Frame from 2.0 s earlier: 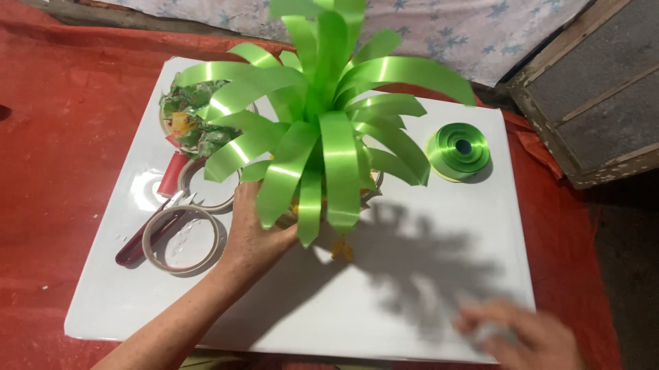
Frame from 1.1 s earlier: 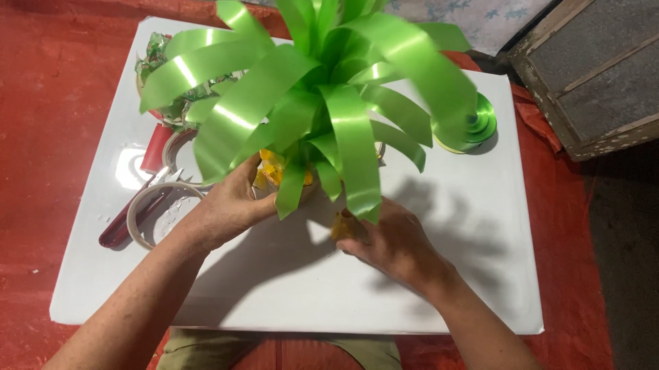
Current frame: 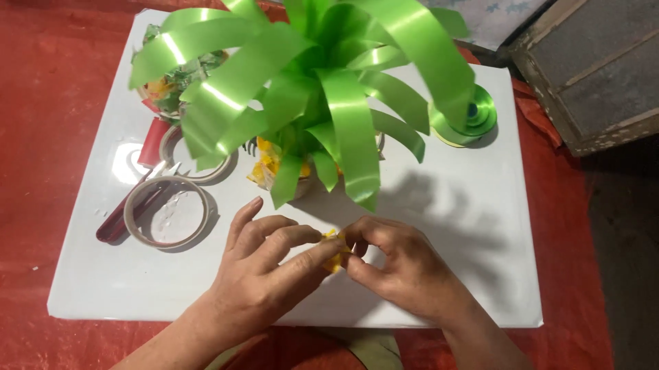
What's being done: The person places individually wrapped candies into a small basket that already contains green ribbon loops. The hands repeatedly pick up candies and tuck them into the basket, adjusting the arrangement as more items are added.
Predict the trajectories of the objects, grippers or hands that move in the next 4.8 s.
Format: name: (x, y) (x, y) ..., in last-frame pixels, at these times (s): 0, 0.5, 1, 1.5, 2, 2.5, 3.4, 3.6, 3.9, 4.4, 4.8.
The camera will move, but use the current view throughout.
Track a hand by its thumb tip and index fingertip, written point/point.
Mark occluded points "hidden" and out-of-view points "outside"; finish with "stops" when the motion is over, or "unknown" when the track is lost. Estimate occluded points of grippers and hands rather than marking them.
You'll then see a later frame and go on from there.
yellow wrapped candy: (332, 243) (316, 230) (314, 232) (336, 246) hidden hidden hidden hidden hidden hidden hidden
yellow wrapped candy: (334, 261) (357, 256) (376, 221) stops
left hand: (329, 247)/(335, 242) (310, 233)/(315, 227) (310, 240)/(317, 215) (329, 252)/(323, 240) (305, 195)/(246, 140) (298, 185)/(270, 139) (302, 185)/(275, 148) (301, 193)/(270, 146) (303, 189)/(277, 136) (303, 183)/(276, 131) (305, 180)/(278, 125)
right hand: (346, 258)/(339, 253) (362, 268)/(360, 263) (391, 230)/(371, 208) (334, 259)/(333, 241) (354, 180)/(346, 170) (335, 182)/(325, 173) (331, 172)/(314, 165) (336, 172)/(313, 158) (322, 176)/(303, 157) (330, 163)/(317, 156) (327, 153)/(314, 152)

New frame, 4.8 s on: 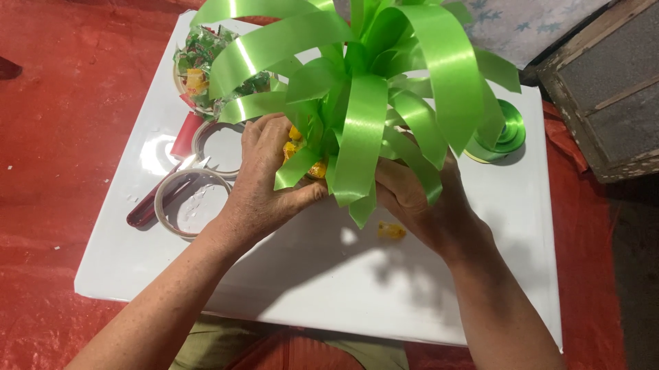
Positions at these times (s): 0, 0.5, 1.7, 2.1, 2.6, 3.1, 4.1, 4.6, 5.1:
yellow wrapped candy: (391, 231) (391, 231) (391, 231) (388, 228) (388, 209) (364, 209) (352, 219) (371, 237) hidden
left hand: (332, 183)/(310, 128) (328, 178)/(312, 136) (323, 185)/(311, 113) (338, 205)/(323, 163) (313, 195)/(291, 144) (283, 195)/(262, 146) (340, 234)/(348, 244) (346, 243)/(367, 267) (302, 193)/(269, 152)
right hand: (358, 158)/(346, 156) (358, 160)/(357, 154) (401, 197)/(394, 187) (390, 239)/(395, 231) (391, 222)/(383, 199) (374, 215)/(363, 207) (377, 235)/(373, 220) (370, 246)/(365, 231) (355, 187)/(353, 170)

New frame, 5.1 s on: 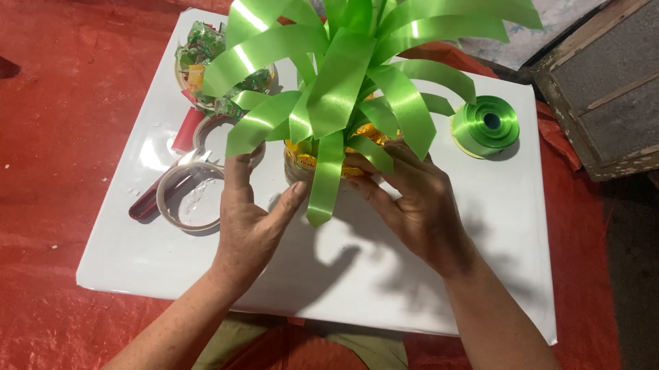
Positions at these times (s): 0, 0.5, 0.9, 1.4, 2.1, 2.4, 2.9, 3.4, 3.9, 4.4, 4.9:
left hand: (301, 183)/(268, 144) (315, 181)/(297, 149) (317, 177)/(299, 146) (318, 170)/(302, 141) (321, 172)/(299, 142) (311, 177)/(300, 129) (291, 191)/(273, 145) (289, 181)/(274, 126) (261, 180)/(242, 124) (280, 231)/(288, 198) (301, 239)/(315, 213)
right hand: (352, 177)/(350, 160) (343, 176)/(335, 161) (342, 168)/(342, 157) (346, 161)/(346, 153) (339, 169)/(358, 138) (358, 167)/(372, 132) (349, 167)/(346, 138) (361, 172)/(355, 157) (409, 142)/(409, 131) (375, 156)/(379, 139) (369, 162)/(381, 145)

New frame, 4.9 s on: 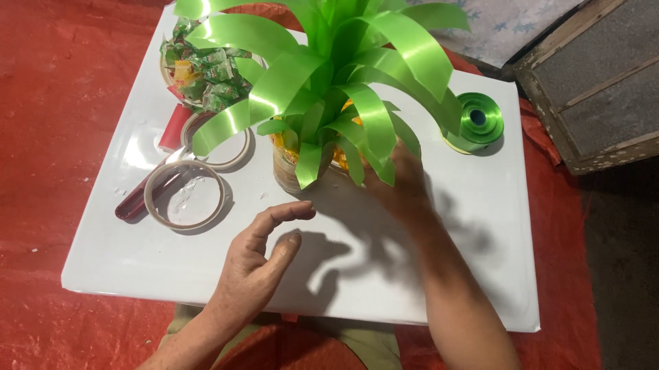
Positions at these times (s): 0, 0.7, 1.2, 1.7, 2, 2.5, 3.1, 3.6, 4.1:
yellow wrapped candy: hidden (371, 202) (355, 215) (337, 176) (331, 167) hidden hidden hidden hidden
left hand: (294, 235)/(308, 209) (345, 221)/(349, 195) (343, 230)/(343, 229) (287, 202)/(259, 172) (283, 167)/(241, 99) (296, 164)/(286, 120) (311, 172)/(292, 127) (308, 167)/(278, 115) (314, 174)/(271, 104)
right hand: (359, 158)/(371, 141) (375, 216)/(366, 189) (359, 231)/(361, 209) (342, 189)/(345, 165) (338, 178)/(340, 150) (325, 172)/(335, 149) (330, 163)/(335, 148) (332, 166)/(334, 156) (404, 156)/(406, 147)

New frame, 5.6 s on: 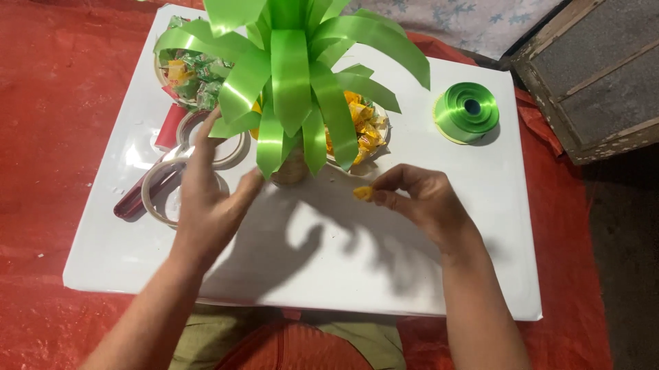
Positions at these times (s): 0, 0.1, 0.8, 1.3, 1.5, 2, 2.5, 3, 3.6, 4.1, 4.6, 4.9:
yellow wrapped candy: (364, 193) (356, 207) (309, 221) (304, 221) (295, 201) (293, 184) (306, 160) hidden hidden hidden hidden hidden
left hand: (262, 171)/(233, 120) (266, 213)/(249, 179) (304, 229)/(301, 223) (297, 224)/(299, 211) (290, 208)/(289, 192) (288, 193)/(263, 174) (292, 174)/(222, 85) (300, 165)/(251, 85) (295, 165)/(256, 89) (302, 161)/(266, 91) (304, 154)/(261, 85) (303, 164)/(256, 87)
right hand: (374, 199)/(374, 192) (366, 213)/(368, 204) (320, 237)/(323, 229) (316, 223)/(317, 216) (310, 209)/(313, 196) (312, 195)/(326, 164) (325, 158)/(318, 138) (318, 145)/(314, 136) (311, 139)/(316, 132) (338, 136)/(340, 137) (314, 161)/(327, 136) (312, 155)/(311, 142)

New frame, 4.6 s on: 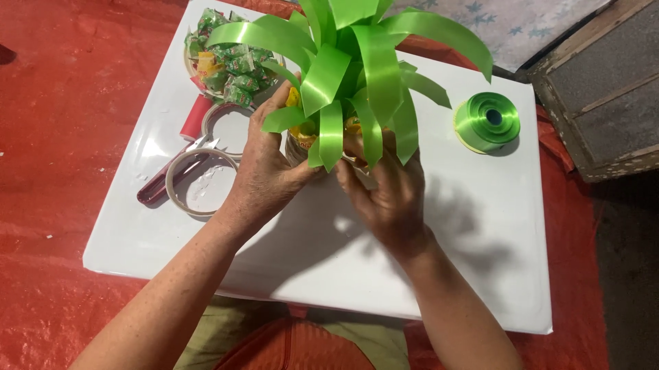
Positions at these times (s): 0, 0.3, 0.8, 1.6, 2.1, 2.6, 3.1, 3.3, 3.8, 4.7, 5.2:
yellow wrapped candy: hidden hidden hidden hidden hidden hidden hidden hidden hidden (353, 217) (329, 211)
yellow wrapped candy: hidden hidden hidden hidden hidden hidden hidden hidden hidden (363, 196) (400, 166)
left hand: (332, 152)/(296, 80) (328, 162)/(290, 82) (316, 162)/(287, 87) (318, 164)/(285, 88) (320, 157)/(296, 98) (313, 160)/(281, 84) (313, 176)/(283, 107) (320, 175)/(290, 107) (323, 176)/(289, 108) (360, 236)/(351, 217) (321, 220)/(336, 205)
right hand: (342, 159)/(359, 135) (342, 153)/(343, 140) (350, 161)/(349, 140) (401, 136)/(405, 136) (337, 153)/(347, 136) (371, 145)/(379, 130) (389, 159)/(399, 147) (381, 161)/(395, 140) (377, 162)/(381, 157) (368, 209)/(362, 198) (403, 180)/(397, 163)

